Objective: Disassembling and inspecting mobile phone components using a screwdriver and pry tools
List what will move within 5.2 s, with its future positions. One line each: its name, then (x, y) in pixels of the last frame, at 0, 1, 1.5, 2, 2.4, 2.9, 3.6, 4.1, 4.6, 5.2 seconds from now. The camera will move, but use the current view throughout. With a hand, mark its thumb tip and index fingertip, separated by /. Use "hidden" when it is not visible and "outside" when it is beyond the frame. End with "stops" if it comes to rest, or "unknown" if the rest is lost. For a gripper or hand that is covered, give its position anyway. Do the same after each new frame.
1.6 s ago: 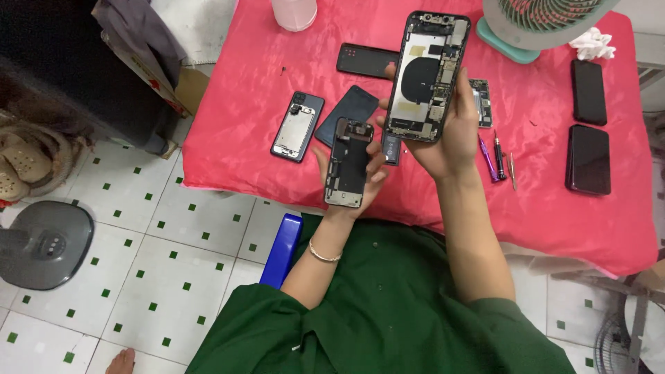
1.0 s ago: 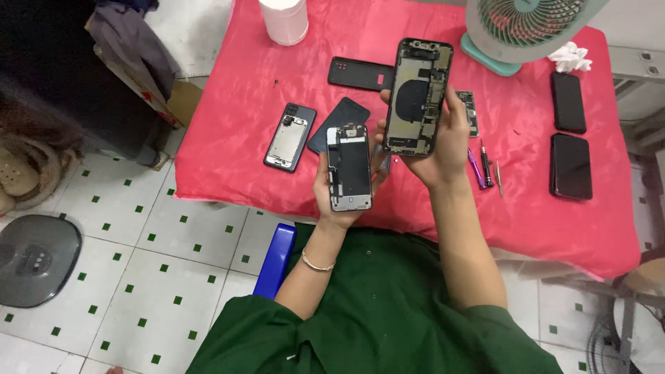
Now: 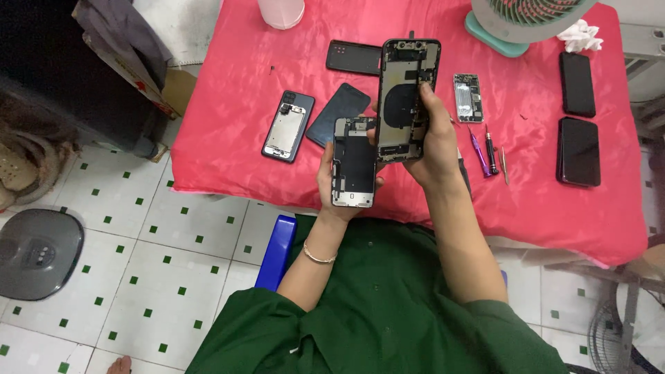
open phone chassis with exposed logic board: (407, 100) (401, 93) (403, 98) (421, 117) (438, 136) (453, 133) (447, 120) (446, 125) (451, 133) (458, 141)
phone display assembly with metal backplate: (354, 162) (353, 163) (351, 163) (365, 165) (383, 171) (373, 117) (361, 119) (359, 125) (360, 132) (361, 138)
left hand: (327, 141)/(363, 125) (329, 142)/(359, 134) (328, 141)/(360, 130) (344, 140)/(380, 135) (370, 144)/(400, 142) (355, 91)/(392, 81) (340, 95)/(392, 81) (327, 97)/(392, 84) (328, 104)/(397, 91) (330, 106)/(394, 90)
right hand: (425, 84)/(393, 93) (440, 81)/(379, 79) (442, 86)/(379, 88) (461, 105)/(399, 105) (480, 128)/(422, 123) (458, 170)/(447, 120) (456, 174)/(452, 102) (482, 139)/(431, 115) (484, 144)/(419, 123) (494, 154)/(417, 119)

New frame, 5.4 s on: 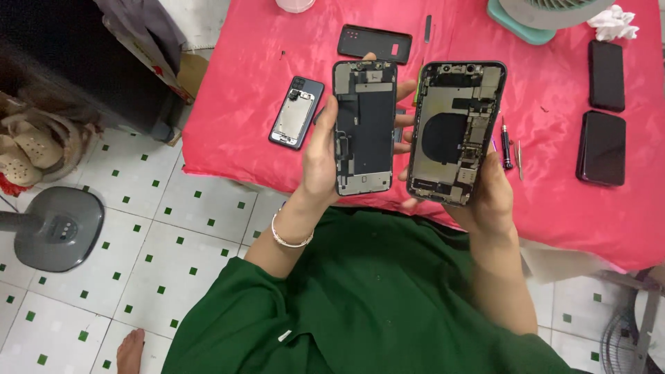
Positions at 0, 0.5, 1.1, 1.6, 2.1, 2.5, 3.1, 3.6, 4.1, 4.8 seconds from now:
open phone chassis with exposed logic board: (456, 133) (462, 129) (451, 120) (448, 116) (449, 115) (450, 116) (461, 110) (457, 109) (461, 109) (465, 106)
phone display assembly with metal backplate: (365, 128) (367, 127) (345, 108) (351, 104) (353, 104) (355, 105) (350, 101) (358, 105) (365, 124) (376, 122)
left hand: (331, 98)/(373, 59) (339, 88)/(405, 85) (326, 83)/(375, 63) (328, 79)/(369, 63) (331, 78)/(370, 62) (332, 77)/(373, 65) (329, 77)/(373, 60) (330, 72)/(381, 65) (369, 107)/(365, 83) (389, 125)/(360, 90)
right hand: (492, 153)/(422, 115) (504, 141)/(435, 106) (488, 127)/(434, 102) (490, 119)/(434, 107) (491, 119)/(433, 110) (493, 117)/(431, 110) (503, 115)/(441, 94) (496, 114)/(437, 96) (479, 113)/(463, 100) (494, 114)/(472, 100)

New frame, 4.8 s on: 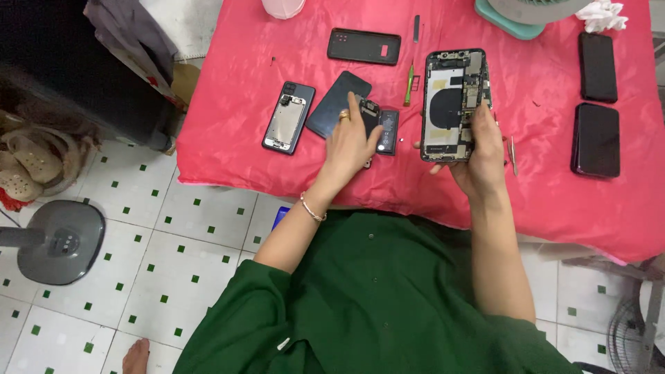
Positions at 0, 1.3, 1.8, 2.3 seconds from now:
open phone chassis with exposed logic board: (453, 106) (353, 109) (358, 111) (362, 113)
phone display assembly with metal backplate: (367, 125) (361, 159) stops
black phone battery: (388, 132) (388, 132) (399, 139) (397, 141)
left hand: (380, 127)/(350, 93) (320, 77)/(378, 90) (324, 77)/(381, 92) (335, 83)/(387, 89)
right hand: (481, 113)/(460, 99) (403, 132)/(405, 110) (405, 135)/(419, 110) (484, 142)/(497, 137)

